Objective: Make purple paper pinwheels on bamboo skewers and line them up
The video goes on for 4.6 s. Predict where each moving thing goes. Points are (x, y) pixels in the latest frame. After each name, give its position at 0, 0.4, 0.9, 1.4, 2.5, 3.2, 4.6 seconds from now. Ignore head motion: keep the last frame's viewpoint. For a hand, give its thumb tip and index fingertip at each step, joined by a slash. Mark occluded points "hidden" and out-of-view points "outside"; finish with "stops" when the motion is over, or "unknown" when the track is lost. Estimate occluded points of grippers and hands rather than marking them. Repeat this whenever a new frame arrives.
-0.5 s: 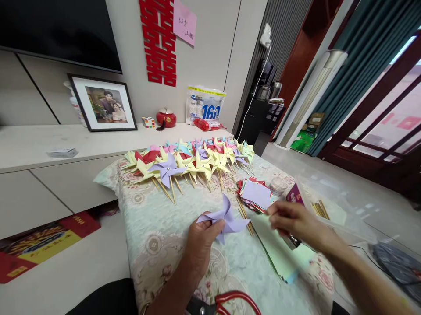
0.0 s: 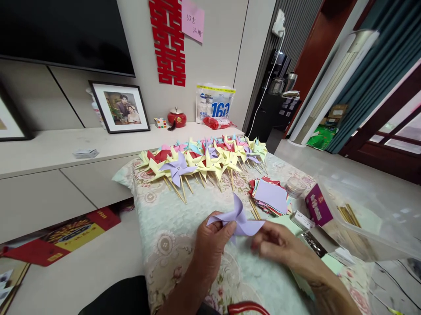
purple paper pinwheel: (237, 221) (249, 232) (256, 254) (248, 258) (284, 283) (293, 308) outside
bamboo skewer: (250, 217) (225, 218) (223, 217) (243, 229) (241, 276) (275, 267) (283, 285)
left hand: (237, 224)/(232, 220) (244, 242)/(244, 236) (232, 230)/(250, 235) (224, 215)/(229, 221) (251, 237)/(246, 238) (283, 266)/(273, 266) (295, 285)/(282, 291)
right hand: (254, 248)/(245, 234) (244, 240)/(247, 238) (255, 265)/(250, 249) (247, 272)/(246, 261) (285, 279)/(284, 279) (295, 280)/(303, 300) (315, 310)/(301, 307)

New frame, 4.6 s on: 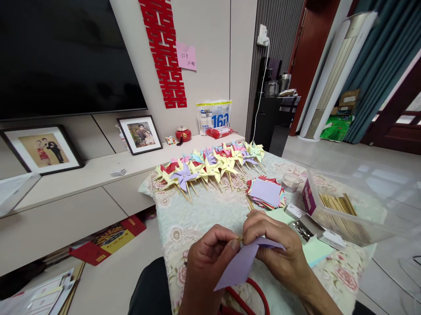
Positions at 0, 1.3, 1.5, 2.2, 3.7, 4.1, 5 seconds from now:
purple paper pinwheel: (245, 259) (247, 259) (248, 258) (250, 259) (225, 226) (222, 221) (226, 222)
left hand: (243, 239)/(240, 246) (235, 243)/(239, 253) (234, 244)/(238, 254) (238, 245)/(244, 253) (229, 226)/(227, 234) (227, 220)/(224, 227) (230, 221)/(227, 230)
right hand: (247, 247)/(246, 251) (247, 245)/(242, 243) (248, 245)/(242, 242) (251, 241)/(246, 243) (238, 221)/(235, 217) (237, 223)/(232, 213) (239, 225)/(235, 208)

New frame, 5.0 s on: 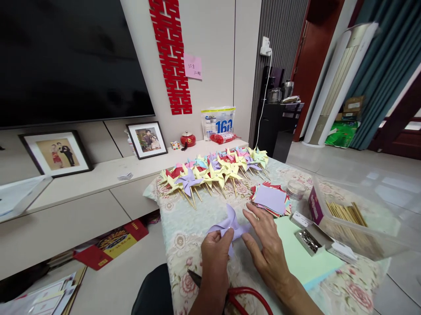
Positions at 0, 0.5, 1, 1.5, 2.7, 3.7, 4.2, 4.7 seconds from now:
purple paper pinwheel: (230, 228) (235, 228) (228, 227) (230, 227) (224, 209) (241, 162) stops
bamboo skewer: hidden hidden hidden hidden (231, 236) (248, 173) stops
right hand: (244, 233)/(239, 214) (243, 237)/(233, 225) (240, 234)/(239, 229) (244, 232)/(242, 226) (229, 244)/(236, 251) (248, 179)/(250, 176) (247, 182)/(249, 178) unknown

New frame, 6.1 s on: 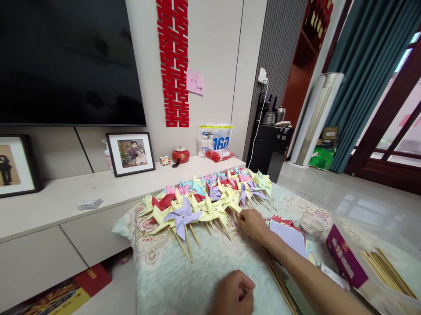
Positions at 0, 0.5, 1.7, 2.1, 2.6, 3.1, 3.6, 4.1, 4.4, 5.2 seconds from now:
purple paper square: (289, 237) (289, 237) (289, 237) (289, 237) (289, 237) (286, 241) (286, 241) (287, 238) (294, 241) (248, 310)
left hand: (254, 297)/(253, 292) (254, 296)/(253, 292) (253, 299)/(254, 292) (251, 299)/(253, 292) (250, 294)/(254, 293) (257, 295)/(255, 293) (257, 295)/(254, 291) (256, 295)/(254, 292) (254, 292)/(251, 288) outside
right hand: (237, 222)/(239, 217) (245, 211)/(247, 208) (246, 210)/(247, 208) (250, 210)/(251, 207) (279, 205)/(276, 207) (294, 265)/(289, 241) (295, 260)/(288, 244) (309, 257)/(289, 239) (321, 252)/(305, 240) outside

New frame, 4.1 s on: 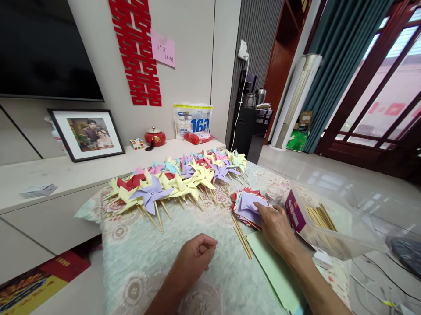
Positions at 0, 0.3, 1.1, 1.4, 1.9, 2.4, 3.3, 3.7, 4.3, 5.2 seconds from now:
purple paper square: (252, 204) (253, 204) (209, 261) (210, 261) (208, 262) (206, 260) (210, 264) (210, 266) (207, 250) (207, 254)
left hand: (217, 249)/(217, 248) (216, 247)/(215, 246) (197, 282)/(208, 268) (200, 268)/(202, 257) (192, 273)/(201, 255) (210, 286)/(216, 272) (195, 293)/(207, 282) (197, 281)/(201, 252) (205, 268)/(194, 238) (206, 261)/(206, 263)
right hand: (267, 217)/(253, 205) (273, 209)/(262, 202) (225, 262)/(218, 268) (220, 257)/(212, 247) (222, 259)/(212, 245) (217, 268)/(218, 272) (224, 264)/(219, 254) (225, 275)/(220, 264) (217, 257)/(226, 261) (216, 261)/(215, 240)

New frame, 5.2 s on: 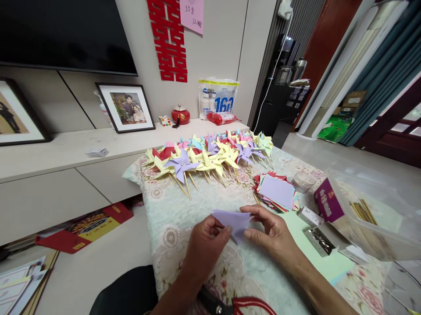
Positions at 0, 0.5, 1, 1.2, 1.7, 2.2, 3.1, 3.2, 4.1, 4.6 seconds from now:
purple paper square: (233, 221) (237, 231) (230, 220) (233, 219) (232, 220) (231, 220) (236, 233) (237, 233) (235, 224) (239, 226)
left hand: (232, 228)/(231, 229) (234, 227)/(231, 232) (229, 221)/(226, 225) (231, 222)/(228, 223) (230, 221)/(228, 225) (233, 224)/(228, 221) (237, 234)/(235, 226) (237, 236)/(236, 229) (240, 247)/(243, 238) (242, 240)/(241, 241)
right hand: (243, 229)/(241, 211) (249, 220)/(243, 209) (252, 213)/(244, 213) (242, 222)/(251, 241) (238, 229)/(252, 239) (235, 233)/(249, 242) (246, 233)/(235, 233) (245, 234)/(236, 235) (246, 233)/(242, 238) (244, 235)/(241, 239)

